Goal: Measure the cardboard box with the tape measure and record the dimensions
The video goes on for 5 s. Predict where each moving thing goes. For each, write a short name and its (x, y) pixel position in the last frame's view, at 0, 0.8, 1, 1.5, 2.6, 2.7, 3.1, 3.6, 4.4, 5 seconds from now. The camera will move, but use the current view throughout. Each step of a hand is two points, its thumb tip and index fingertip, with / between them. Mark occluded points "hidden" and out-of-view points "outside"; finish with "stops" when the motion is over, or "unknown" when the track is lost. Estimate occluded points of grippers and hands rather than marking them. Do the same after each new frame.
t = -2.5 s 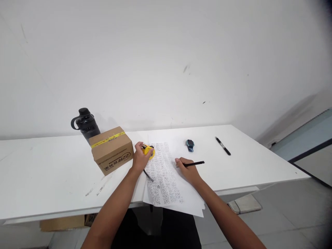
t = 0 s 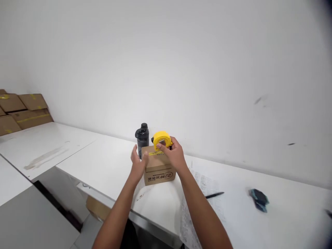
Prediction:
yellow tape measure: (162, 140) (146, 151) (157, 151) (190, 153) (157, 144) (158, 143) (159, 143) (169, 157) (157, 146) (150, 139)
small cardboard box with yellow tape: (158, 166) (166, 168) (165, 170) (163, 164) (165, 168) (165, 168) (163, 169) (163, 168) (163, 170) (153, 174)
left hand: (148, 151)/(138, 144) (153, 160)/(150, 154) (153, 159)/(149, 151) (153, 157)/(147, 150) unknown
right hand: (157, 144)/(162, 139) (147, 155)/(149, 152) (158, 158)/(160, 155) (192, 161)/(190, 156) (156, 146)/(162, 144) (157, 147)/(163, 143) (154, 147)/(162, 147) (166, 164)/(172, 163) (154, 151)/(161, 150) (149, 141)/(151, 140)

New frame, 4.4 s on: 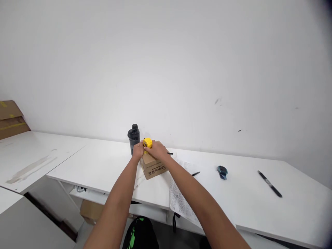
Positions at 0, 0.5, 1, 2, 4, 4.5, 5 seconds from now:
yellow tape measure: (148, 142) (142, 136) (137, 154) (143, 157) (208, 166) (212, 169) (209, 168)
small cardboard box with yellow tape: (154, 163) (146, 168) (151, 175) (154, 176) (149, 166) stops
left hand: (143, 140)/(145, 147) (126, 164)/(121, 160) (142, 166)/(138, 156) (140, 165)/(136, 158) unknown
right hand: (145, 147)/(151, 146) (141, 138)/(142, 138) (138, 156)/(136, 147) (145, 163)/(141, 153) (206, 169)/(210, 169) (210, 171)/(215, 170) (209, 169)/(212, 168)

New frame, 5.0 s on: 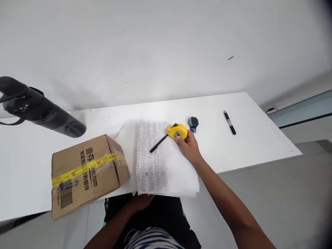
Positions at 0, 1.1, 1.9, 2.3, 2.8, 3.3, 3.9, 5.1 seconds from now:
yellow tape measure: (177, 132) (166, 122) (170, 125) stops
thin black pen: (159, 142) (159, 142) (188, 156) (185, 157) (185, 155) (184, 155) (183, 153) (182, 154)
right hand: (177, 137)/(179, 131) (167, 132)/(162, 127) (171, 153)/(171, 160) (170, 155)/(170, 162) (170, 156)/(170, 163) (171, 154)/(173, 163) (172, 154)/(174, 162) (173, 153)/(170, 152)

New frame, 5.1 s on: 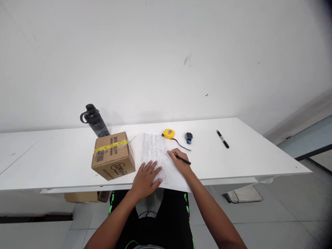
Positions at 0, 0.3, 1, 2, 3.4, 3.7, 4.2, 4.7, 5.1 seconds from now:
yellow tape measure: (169, 133) (169, 133) (166, 136) (93, 149) (105, 141) (113, 135) (108, 139) (117, 172) (106, 154)
small cardboard box with yellow tape: (113, 156) (113, 156) (113, 156) (123, 165) (123, 162) (126, 159) (125, 161) (125, 156) (122, 162)
thin black pen: (181, 158) (148, 155) stops
left hand: (160, 180)/(162, 166) (160, 180)/(158, 161) (152, 186)/(156, 175) (99, 157)/(98, 148) (102, 160)/(91, 153) (107, 142)/(112, 136) (105, 142)/(109, 143) (106, 143)/(112, 141) (104, 144)/(110, 143)
right hand: (169, 152)/(169, 154) (170, 152)/(176, 139) (164, 134)/(172, 134) (95, 153)/(88, 141) (101, 141)/(107, 126) (109, 136)/(112, 126) (106, 142)/(107, 131) (114, 177)/(117, 161) (103, 158)/(105, 148)

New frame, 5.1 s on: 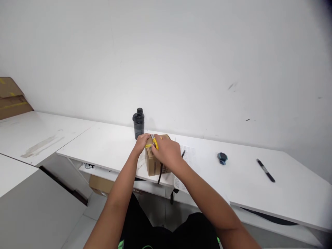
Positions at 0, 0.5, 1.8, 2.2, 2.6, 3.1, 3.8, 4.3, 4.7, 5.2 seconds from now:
yellow tape measure: (156, 143) (158, 129) (143, 148) (171, 149) (145, 146) (152, 146) (180, 146) (179, 145) (180, 145) (182, 148)
small cardboard box with yellow tape: (156, 158) (154, 154) (147, 161) (146, 157) (145, 161) (145, 149) (148, 140) stops
thin black pen: (183, 155) (183, 155) (183, 155) (183, 155) (183, 155) (183, 155) (183, 155) (185, 146) (187, 146) (193, 149)
left hand: (149, 137)/(153, 137) (138, 139)/(142, 137) (133, 154)/(130, 146) (133, 153)/(130, 144) (133, 153)/(130, 144) (137, 144)/(131, 137) (181, 141)/(179, 142) (178, 141)/(174, 140) (179, 141)/(175, 140) (182, 143)/(177, 142)
right hand: (153, 145)/(154, 138) (155, 130)/(159, 119) (144, 152)/(139, 142) (172, 153)/(166, 145) (145, 151)/(139, 140) (151, 151)/(151, 136) (196, 155)/(193, 148) (203, 161)/(196, 158) (202, 158)/(203, 158) (208, 156)/(202, 160)

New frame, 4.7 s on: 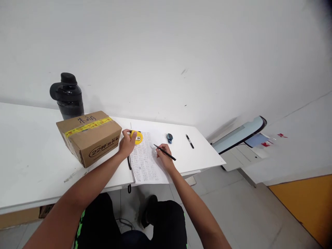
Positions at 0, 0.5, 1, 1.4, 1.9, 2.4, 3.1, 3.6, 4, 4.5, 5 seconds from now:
yellow tape measure: (136, 138) (139, 140) (139, 140) (139, 141) (139, 142) (138, 143) stops
thin black pen: (165, 152) (169, 153) (170, 154) (168, 154) (168, 154) (169, 153) (169, 153) (170, 153) (169, 153) (173, 155) (171, 156)
left hand: (136, 133)/(131, 132) (140, 135)/(133, 134) (140, 135)/(137, 131) (139, 135)/(138, 131) (138, 135)/(139, 133) (137, 136)/(138, 137) (139, 137)/(140, 136) (140, 136)/(140, 134) (140, 136)/(139, 132) (139, 136)/(139, 131) (140, 137)/(139, 130)
right hand: (159, 148)/(159, 147) (165, 146)/(158, 150) (159, 150)/(159, 158) (157, 152)/(158, 159) (158, 151)/(159, 159) (159, 151)/(160, 158) (160, 150)/(161, 158) (161, 150)/(162, 158) (161, 150)/(163, 158) (165, 148)/(161, 152) (164, 148)/(159, 150)

